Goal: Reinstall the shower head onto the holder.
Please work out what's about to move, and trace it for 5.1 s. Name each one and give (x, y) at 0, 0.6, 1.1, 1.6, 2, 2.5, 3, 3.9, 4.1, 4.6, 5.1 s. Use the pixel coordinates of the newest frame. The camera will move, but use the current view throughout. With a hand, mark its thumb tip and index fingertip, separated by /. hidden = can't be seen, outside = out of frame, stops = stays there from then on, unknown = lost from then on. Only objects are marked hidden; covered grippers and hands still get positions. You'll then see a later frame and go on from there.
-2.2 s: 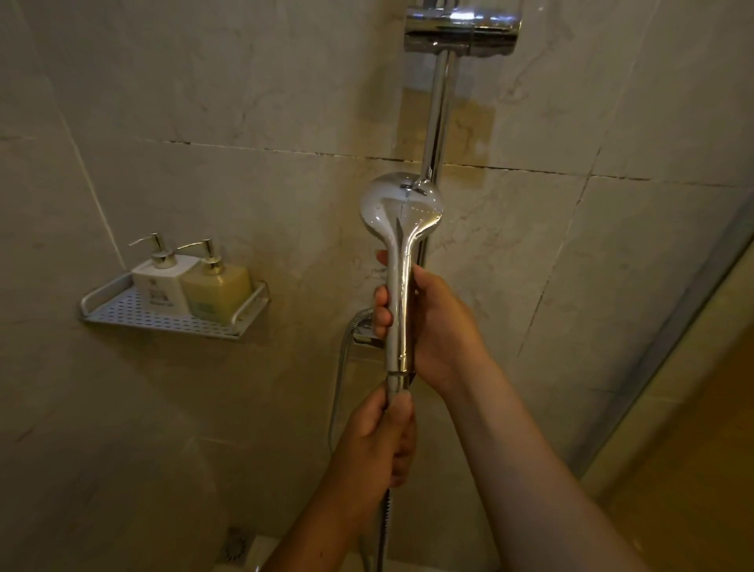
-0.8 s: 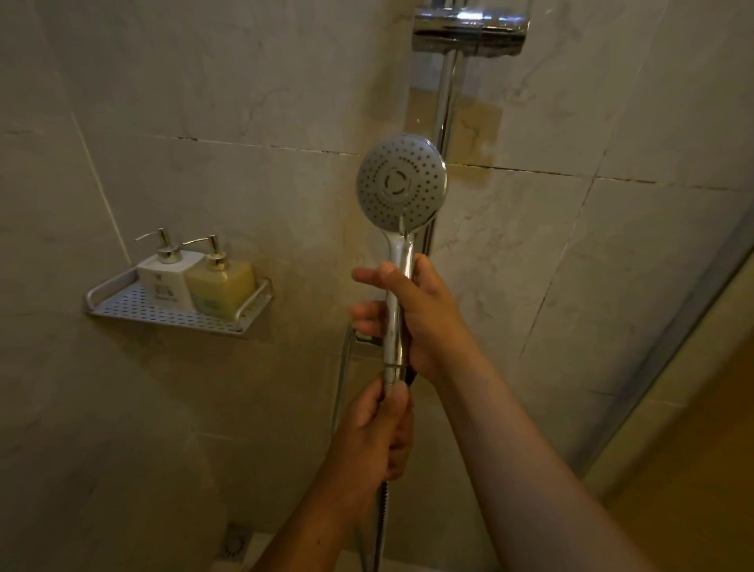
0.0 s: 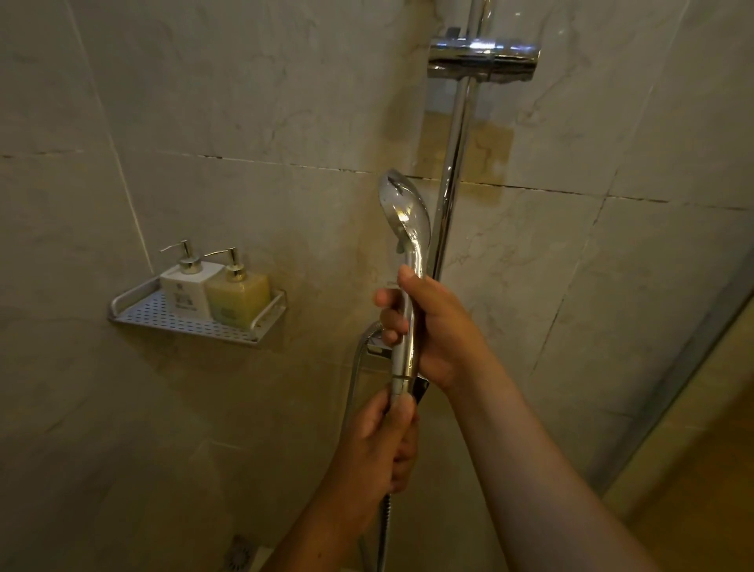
chrome handheld shower head: (415, 251) (419, 248) (422, 247) (418, 246) (421, 243) (432, 247) (445, 241) (563, 294) (575, 322) (540, 423) (584, 517)
flexible metal shower hose: (386, 525) (391, 530) (391, 528) (383, 519) (384, 514) (391, 510) (404, 502) (503, 524) (502, 528) (391, 552) (376, 553)
left hand: (413, 389)/(413, 418) (420, 385)/(414, 416) (422, 392)/(419, 416) (416, 391)/(412, 415) (412, 384)/(413, 409) (426, 378)/(422, 406) (433, 377)/(429, 407) (539, 420)/(536, 447) (549, 444)/(553, 465) (449, 442)/(460, 453) (404, 353)/(406, 364)
right hand: (395, 270)/(395, 279) (421, 263)/(382, 265) (414, 261)/(403, 264) (417, 265)/(384, 267) (404, 260)/(401, 278) (408, 258)/(404, 278) (449, 250)/(407, 269) (569, 287)/(535, 306) (586, 317)/(550, 334) (562, 420)/(520, 433) (585, 506)/(561, 530)

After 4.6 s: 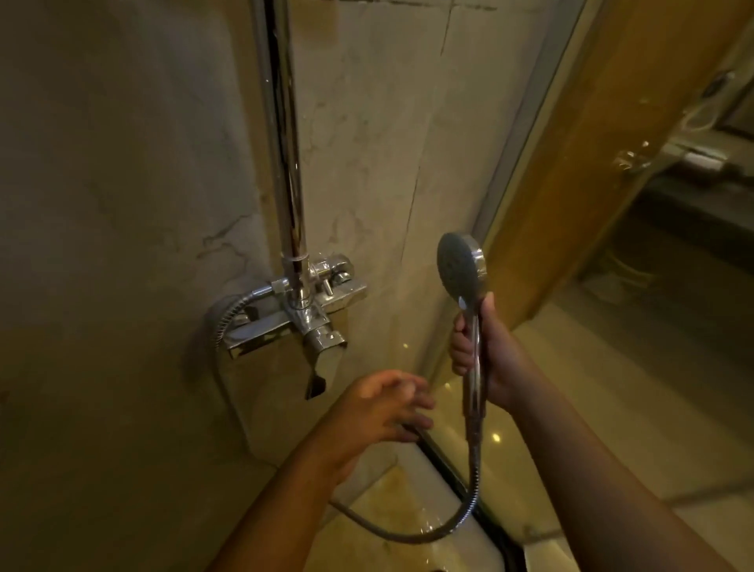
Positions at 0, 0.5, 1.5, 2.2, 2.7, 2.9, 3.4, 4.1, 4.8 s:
chrome handheld shower head: (470, 307) (511, 352) (537, 354) (531, 355) (534, 352) (534, 353) (533, 352) (530, 351) (528, 346)
flexible metal shower hose: (434, 534) (387, 528) (406, 538) (404, 503) (405, 531) (406, 520) (405, 506) (405, 522) (404, 515)
chrome faucet lever: (324, 366) (324, 366) (329, 373) stops
left hand: (411, 386)/(426, 387) (301, 329)/(307, 338) (346, 321)/(335, 346) (345, 317)/(331, 335) (344, 317)/(324, 334) (344, 315)/(329, 337) (344, 316)/(335, 343) (346, 309)/(331, 336) (346, 308)/(327, 330)
right hand: (488, 293)/(459, 327) (512, 344)/(498, 372) (540, 347)/(522, 361) (535, 346)/(517, 356) (539, 343)/(519, 358) (538, 343)/(518, 358) (537, 343)/(518, 357) (535, 340)/(514, 355) (531, 335)/(510, 351)

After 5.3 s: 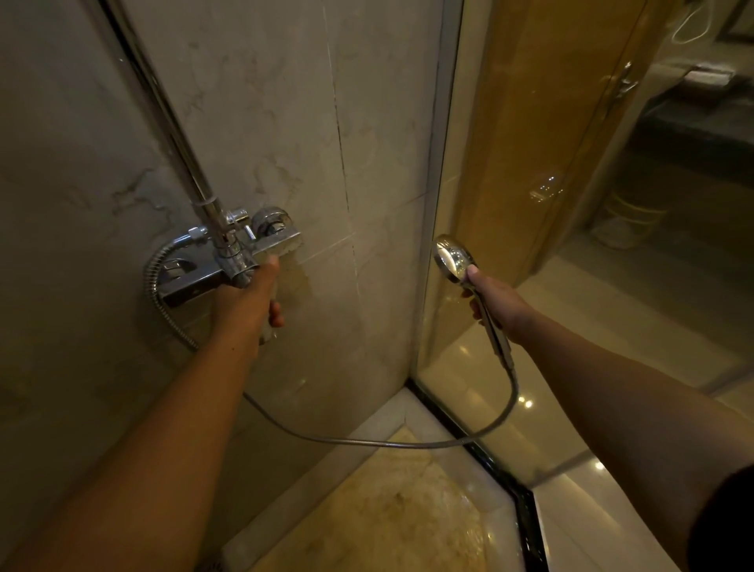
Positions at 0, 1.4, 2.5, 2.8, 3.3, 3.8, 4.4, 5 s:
chrome handheld shower head: (469, 278) (382, 201) outside outside hidden hidden hidden hidden
flexible metal shower hose: (368, 443) (348, 412) (394, 270) (338, 135) outside outside outside (212, 8)
chrome faucet lever: (266, 317) (263, 304) (294, 273) (309, 258) hidden hidden hidden hidden
left hand: (271, 255)/(262, 279) (271, 261)/(261, 268) (347, 153)/(350, 139) outside outside outside outside outside
right hand: (469, 267)/(457, 287) (382, 172)/(365, 225) outside/(265, 29) outside outside outside unknown

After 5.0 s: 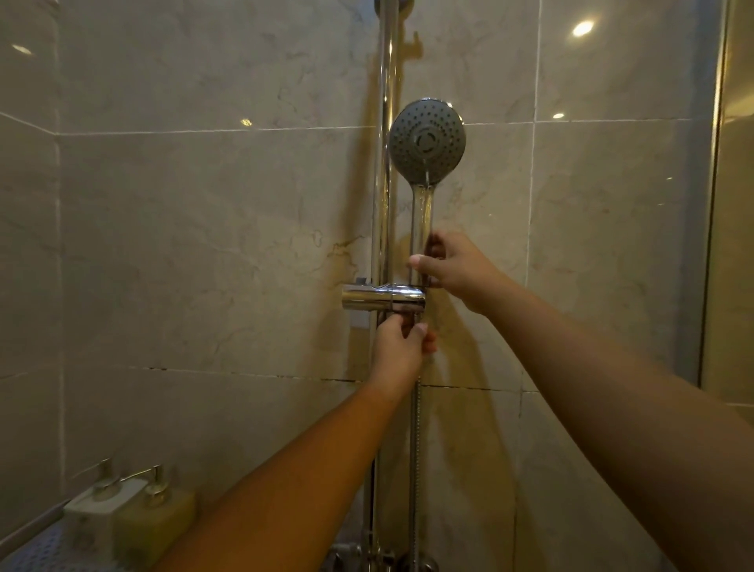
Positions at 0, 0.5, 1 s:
left hand: (419, 321)/(429, 318) (418, 323)/(429, 324) (420, 331)/(431, 335)
right hand: (409, 259)/(411, 250) (408, 262)/(415, 261) (410, 268)/(414, 266)

